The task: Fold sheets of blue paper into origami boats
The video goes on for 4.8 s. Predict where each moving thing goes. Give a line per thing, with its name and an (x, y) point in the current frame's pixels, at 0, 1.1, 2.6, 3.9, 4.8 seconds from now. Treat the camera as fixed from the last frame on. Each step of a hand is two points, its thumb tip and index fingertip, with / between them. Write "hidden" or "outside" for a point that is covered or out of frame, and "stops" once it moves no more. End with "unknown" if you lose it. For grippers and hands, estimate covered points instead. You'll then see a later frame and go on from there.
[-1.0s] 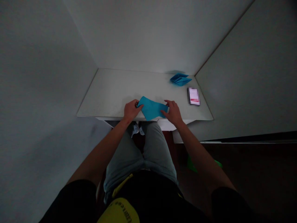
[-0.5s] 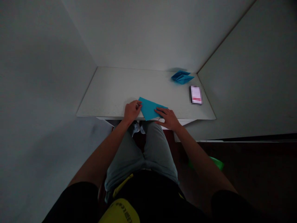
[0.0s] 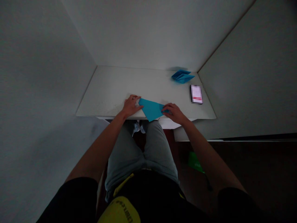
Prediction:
left hand: (141, 106)/(141, 98) (142, 109)/(143, 105) (143, 110)/(142, 109) (151, 117)/(150, 109) (155, 117)/(153, 106)

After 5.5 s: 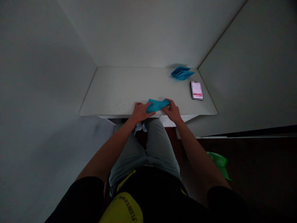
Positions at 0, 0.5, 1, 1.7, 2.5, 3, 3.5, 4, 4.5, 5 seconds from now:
blue origami paper: (157, 105) (156, 105) (154, 106) (155, 101) (153, 103) (153, 108) (153, 111) (154, 111) (154, 108) (157, 112)
left hand: (155, 113)/(151, 103) (151, 108)/(152, 98) (150, 105)/(152, 100) (147, 100)/(148, 95) (150, 104)/(149, 94) (146, 108)/(150, 104) (148, 113)/(146, 112) (149, 106)/(146, 107) (152, 107)/(156, 102) (155, 121)/(157, 105)
right hand: (162, 108)/(165, 99) (162, 107)/(165, 99) (158, 105)/(167, 94) (154, 99)/(156, 94) (154, 101)/(152, 95) (162, 108)/(157, 106) (160, 114)/(159, 112) (161, 111)/(163, 109) (155, 112)/(153, 104) (158, 123)/(157, 106)

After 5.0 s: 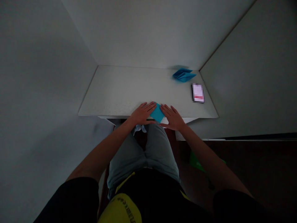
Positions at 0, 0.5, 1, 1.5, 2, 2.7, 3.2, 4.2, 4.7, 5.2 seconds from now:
blue origami paper: (157, 113) (155, 104) (155, 110) (155, 110) (153, 101) (152, 101) (158, 107) (151, 102) (152, 105) (153, 101)
left hand: (155, 122)/(158, 107) (151, 102)/(151, 102) (147, 113)/(153, 108) (151, 118)/(152, 108) (146, 100)/(147, 105) (148, 102)/(148, 96) (152, 106)/(153, 103) (146, 103)/(150, 101) (149, 103)/(150, 103) (147, 99)/(147, 101)
right hand: (158, 125)/(158, 108) (163, 105)/(162, 107) (163, 109)/(157, 108) (159, 116)/(158, 105) (159, 106)/(158, 100) (155, 105)/(154, 100) (154, 107)/(155, 99) (157, 103)/(154, 101) (154, 103)/(155, 106) (159, 99)/(159, 103)

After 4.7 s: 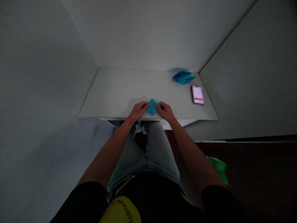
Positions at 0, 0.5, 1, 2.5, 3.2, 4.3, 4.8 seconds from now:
blue origami paper: (152, 107) (153, 103) (153, 100) (153, 105) (154, 104) (176, 95) (187, 84)
left hand: (150, 105)/(150, 104) (147, 101)/(147, 103) (143, 97)/(140, 101) (140, 95)/(140, 100) (137, 95)/(139, 104) (138, 96)/(141, 99) (140, 97)/(142, 99)
right hand: (154, 105)/(155, 108) (159, 101)/(159, 105) (163, 99)/(166, 102) (167, 99)/(164, 109) (177, 96)/(166, 96) (183, 106)/(181, 105) (176, 98)/(176, 89)

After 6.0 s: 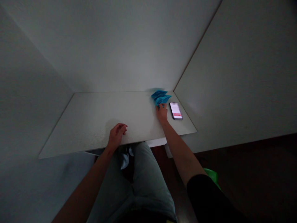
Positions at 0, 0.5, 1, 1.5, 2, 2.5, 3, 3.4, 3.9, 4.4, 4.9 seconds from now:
blue origami paper: (162, 100) (151, 108) (137, 99) (130, 103) (132, 107) (133, 105) (132, 101) (133, 102) (129, 101) (135, 96) (130, 100)
left hand: (125, 126)/(126, 127) (127, 120)/(127, 121) (132, 103)/(129, 97) (127, 99)/(130, 98) (133, 103)/(133, 100) (131, 104)/(132, 96) (125, 98)/(125, 96) (130, 102)/(129, 95) (124, 100)/(124, 94) (127, 99)/(124, 95) (124, 99)/(123, 96)
right hand: (156, 107)/(155, 106) (154, 109)/(154, 103) (138, 100)/(139, 103) (133, 99)/(134, 100) (133, 101)/(133, 101) (133, 98)/(135, 100) (140, 96)/(141, 99) (140, 94)/(141, 98) (132, 99)/(134, 102) (138, 96)/(137, 99) (136, 99)/(135, 97)

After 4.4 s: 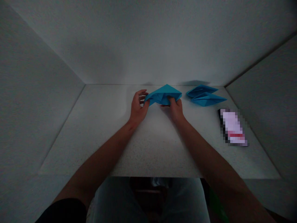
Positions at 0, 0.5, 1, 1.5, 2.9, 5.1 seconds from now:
blue origami paper: (163, 95) (156, 102) (152, 108) (160, 104) (148, 100) (85, 129)
left hand: (149, 98)/(146, 91) (145, 98)/(144, 93) (154, 103)/(150, 97) (153, 104)/(151, 104) (117, 80)/(116, 86) unknown
right hand: (167, 94)/(164, 98) (163, 99)/(161, 95) (156, 106)/(153, 100) (165, 96)/(163, 95) (171, 91)/(170, 91) unknown

